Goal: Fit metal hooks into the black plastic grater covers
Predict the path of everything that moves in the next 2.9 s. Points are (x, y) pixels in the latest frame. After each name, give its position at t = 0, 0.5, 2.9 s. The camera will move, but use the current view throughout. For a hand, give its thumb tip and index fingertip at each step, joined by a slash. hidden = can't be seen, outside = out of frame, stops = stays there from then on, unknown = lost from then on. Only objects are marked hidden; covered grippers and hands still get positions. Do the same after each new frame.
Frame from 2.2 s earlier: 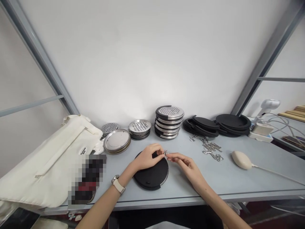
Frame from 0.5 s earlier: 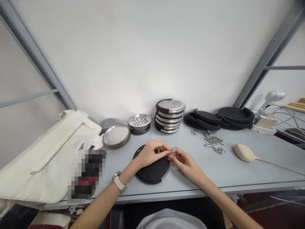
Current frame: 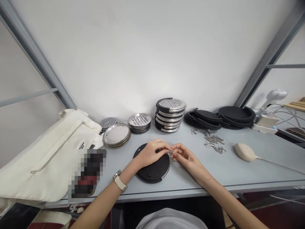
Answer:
left hand: (169, 150)/(173, 152) (166, 150)/(171, 150) (184, 152)/(178, 156)
right hand: (173, 152)/(172, 150) (175, 151)/(172, 149) (172, 153)/(172, 160)

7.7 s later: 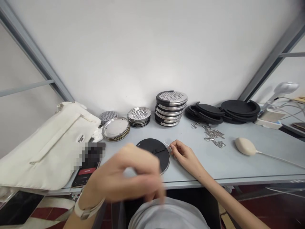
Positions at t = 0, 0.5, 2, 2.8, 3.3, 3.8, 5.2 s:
left hand: (166, 175)/(162, 176) (162, 151)/(161, 146) stops

